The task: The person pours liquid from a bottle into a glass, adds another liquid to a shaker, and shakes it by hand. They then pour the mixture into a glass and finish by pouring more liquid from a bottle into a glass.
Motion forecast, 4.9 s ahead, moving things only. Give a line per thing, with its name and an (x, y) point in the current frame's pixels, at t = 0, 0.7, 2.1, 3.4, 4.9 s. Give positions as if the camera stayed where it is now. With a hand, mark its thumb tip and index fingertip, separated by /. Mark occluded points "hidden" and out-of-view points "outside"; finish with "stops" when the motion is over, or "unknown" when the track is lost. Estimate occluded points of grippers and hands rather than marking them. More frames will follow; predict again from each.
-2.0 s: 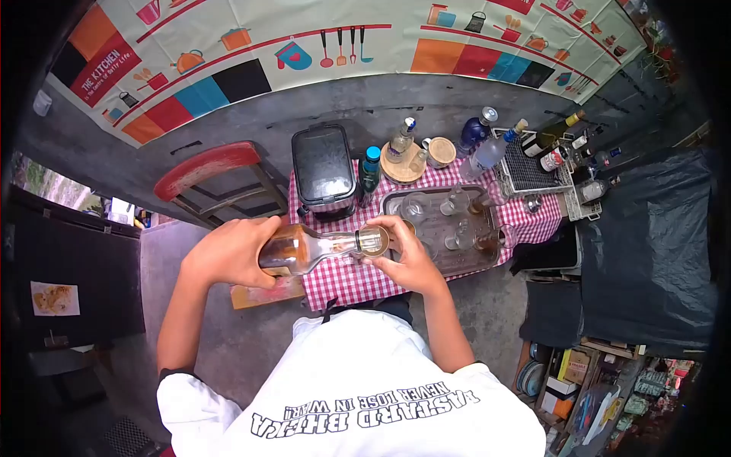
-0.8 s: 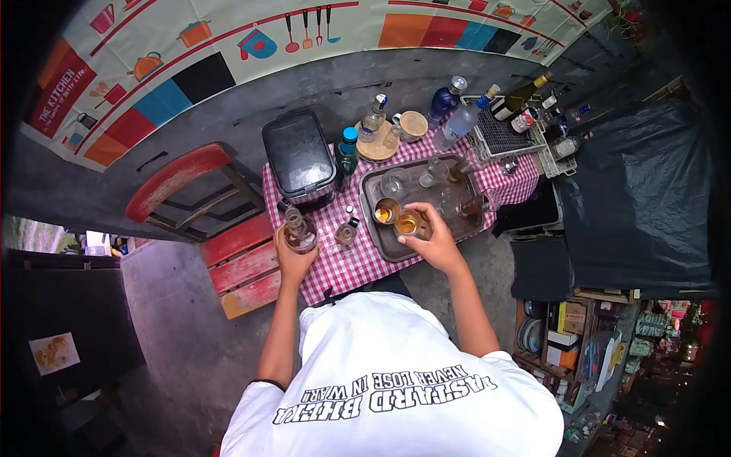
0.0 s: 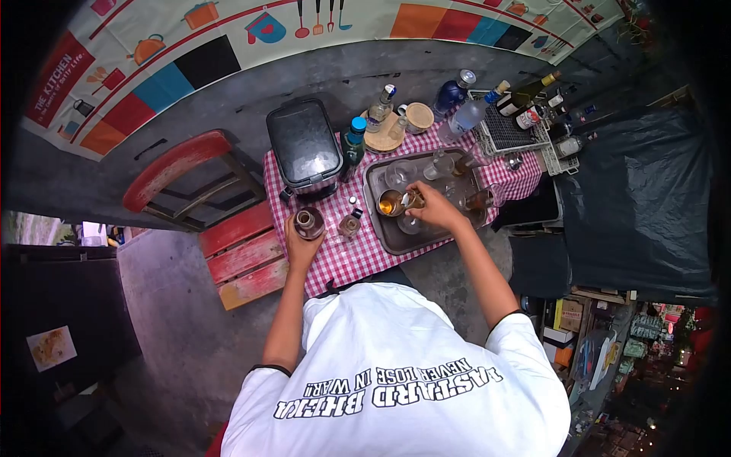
glass bottle of amber liquid: (307, 224) (308, 220) (343, 256) (432, 238) (423, 242)
small clear measuring glass: (412, 200) (399, 197) (413, 206) (495, 209) (478, 210)
left hand: (324, 232)/(298, 213) (325, 232)/(298, 211) (370, 277)/(337, 246) (443, 274)/(428, 227) (429, 283)/(413, 246)
right hand: (408, 213)/(409, 189) (400, 211)/(402, 192) (410, 225)/(405, 192) (495, 228)/(491, 196) (480, 228)/(471, 197)

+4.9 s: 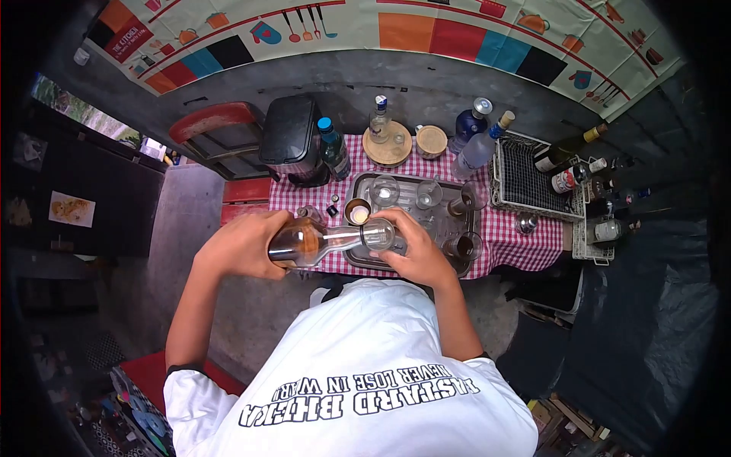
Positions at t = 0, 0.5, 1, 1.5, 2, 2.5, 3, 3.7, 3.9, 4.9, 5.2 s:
glass bottle of amber liquid: (312, 241) (309, 238) (295, 230) (235, 202) (224, 196) (256, 190) (256, 190) (268, 197) stops
small clear measuring glass: (379, 234) (377, 235) (371, 229) (338, 209) (340, 224) (367, 227) (368, 212) (364, 210) (361, 221) (376, 237) (383, 219)
left hand: (281, 272)/(282, 233) (277, 270)/(281, 230) (275, 267)/(281, 222) (264, 243)/(261, 191) (271, 222)/(255, 197) (291, 210)/(278, 183) (294, 207)/(281, 183) (295, 222)/(278, 201) (291, 240)/(281, 223) (321, 229)/(312, 218) (315, 227)/(308, 209)
right hand: (376, 255)/(373, 216) (373, 255)/(370, 217) (364, 252)/(364, 211) (324, 236)/(331, 188) (328, 240)/(339, 210) (356, 236)/(367, 215) (360, 224)/(371, 204) (357, 224)/(368, 203) (350, 233)/(362, 211) (365, 245)/(369, 218) (373, 234)/(376, 204)

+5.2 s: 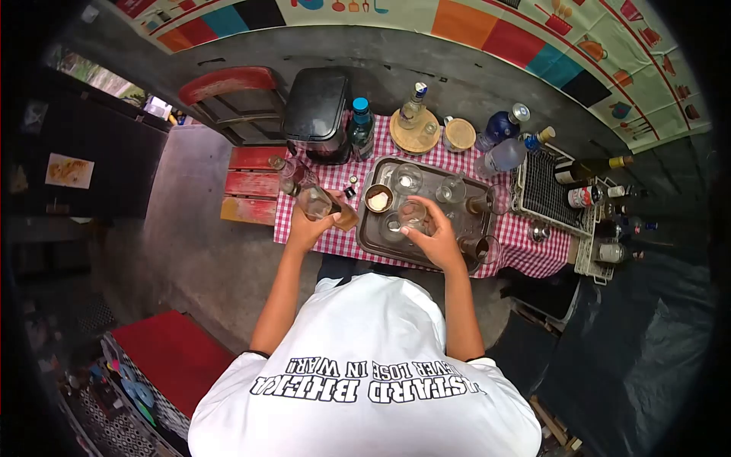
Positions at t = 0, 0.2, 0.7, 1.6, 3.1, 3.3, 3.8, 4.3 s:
small clear measuring glass: (413, 216) (419, 211) (437, 211) (434, 230) (423, 236) (425, 238) (421, 232) (374, 210)
slim bottle of pale yellow liquid: (322, 207) (317, 205) (369, 215) (363, 223) (352, 227) (355, 228) (351, 220) (300, 190)
left hand: (340, 215)/(332, 194) (337, 217)/(332, 193) (366, 242)/(368, 192) (337, 244)/(348, 197) (316, 246)/(330, 199) (316, 248)/(329, 201) (309, 239)/(325, 193) (264, 211)/(288, 161)
right hand: (402, 231)/(408, 199) (407, 229)/(413, 191) (422, 236)/(432, 188) (419, 256)/(430, 205) (408, 265)/(422, 212) (409, 267)/(423, 214) (404, 261)/(417, 207) (356, 239)/(371, 183)

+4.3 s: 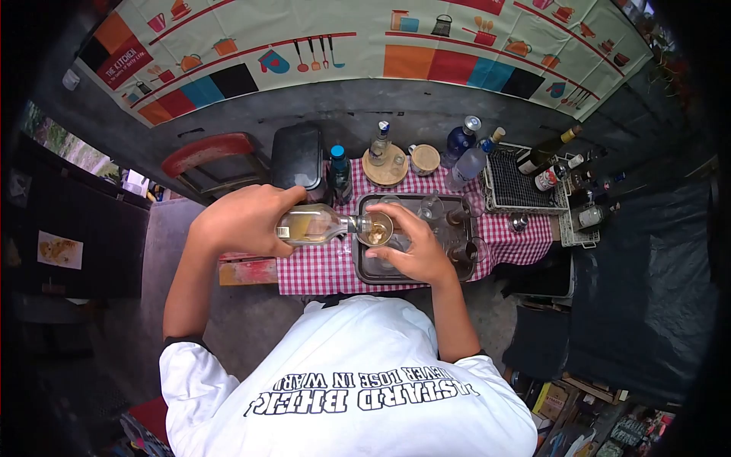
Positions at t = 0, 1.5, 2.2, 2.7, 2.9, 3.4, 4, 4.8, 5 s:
small clear measuring glass: (376, 230) (383, 237) (377, 224) (377, 223) (379, 227) (376, 256) (390, 252) (412, 242) (415, 241)
slim bottle of pale yellow liquid: (314, 225) (322, 256) (322, 255) (322, 255) (322, 255) (320, 258) (347, 270) (362, 255) (364, 255)
left hand: (286, 249)/(297, 205) (326, 266)/(325, 246) (324, 265)/(324, 243) (324, 264)/(324, 243) (326, 265)/(324, 243) (328, 265)/(319, 246) (354, 281)/(343, 261) (355, 276)/(351, 246) (353, 276)/(349, 245)
right hand: (366, 257)/(368, 209) (375, 244)/(383, 223) (373, 237)/(377, 211) (374, 237)/(377, 213) (371, 239)/(376, 217) (369, 266)/(371, 241) (387, 267)/(384, 235) (410, 263)/(408, 226) (413, 262)/(409, 225)

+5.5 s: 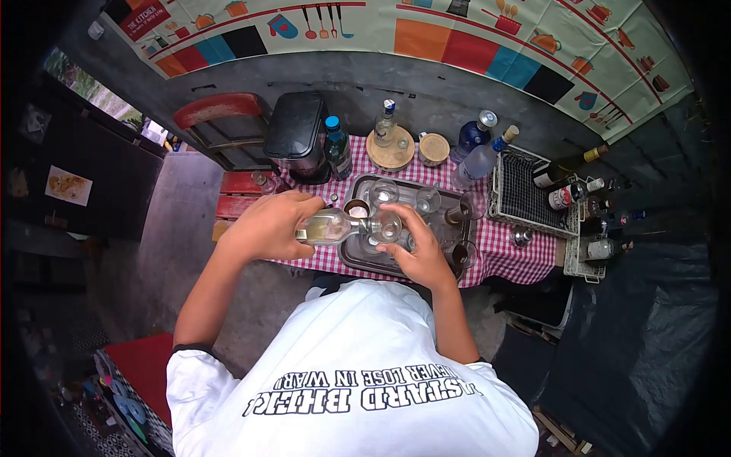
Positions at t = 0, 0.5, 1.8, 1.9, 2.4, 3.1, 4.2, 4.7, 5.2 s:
small clear measuring glass: (386, 226) hidden (377, 235) (378, 235) (379, 235) (382, 226) (323, 207) (315, 211) (302, 211)
slim bottle of pale yellow liquid: (329, 227) (325, 227) (321, 233) (321, 234) (323, 232) (324, 225) (262, 196) (256, 193) (252, 192)
left hand: (307, 248)/(310, 217) (302, 248)/(306, 216) (294, 258)/(311, 210) (294, 256)/(309, 211) (295, 256)/(308, 217) (298, 245)/(302, 215) (232, 212)/(239, 186) (222, 207)/(237, 180) (228, 207)/(242, 181)

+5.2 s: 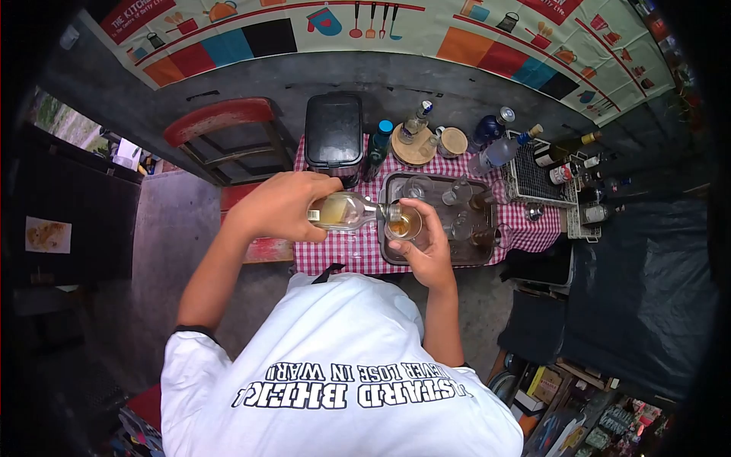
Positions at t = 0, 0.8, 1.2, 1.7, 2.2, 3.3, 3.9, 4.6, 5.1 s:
small clear measuring glass: (403, 224) (433, 217) (423, 214) (417, 210) (410, 206) (370, 233) stops
slim bottle of pale yellow liquid: (343, 211) (364, 227) (356, 228) (353, 229) stops
left hand: (320, 233)/(329, 201) (371, 242)/(365, 215) (362, 240)/(355, 218) (357, 238)/(351, 217) (356, 238)/(350, 218) (317, 256)/(313, 230) (317, 251)/(313, 238) (374, 278)/(366, 275) (408, 292)/(397, 289)
right hand: (387, 244)/(400, 201) (424, 233)/(427, 201) (420, 227)/(418, 202) (416, 223)/(414, 196) (405, 218)/(413, 197) (364, 243)/(373, 225) (401, 274)/(407, 265) (525, 230)/(531, 226) (523, 217)/(529, 210)

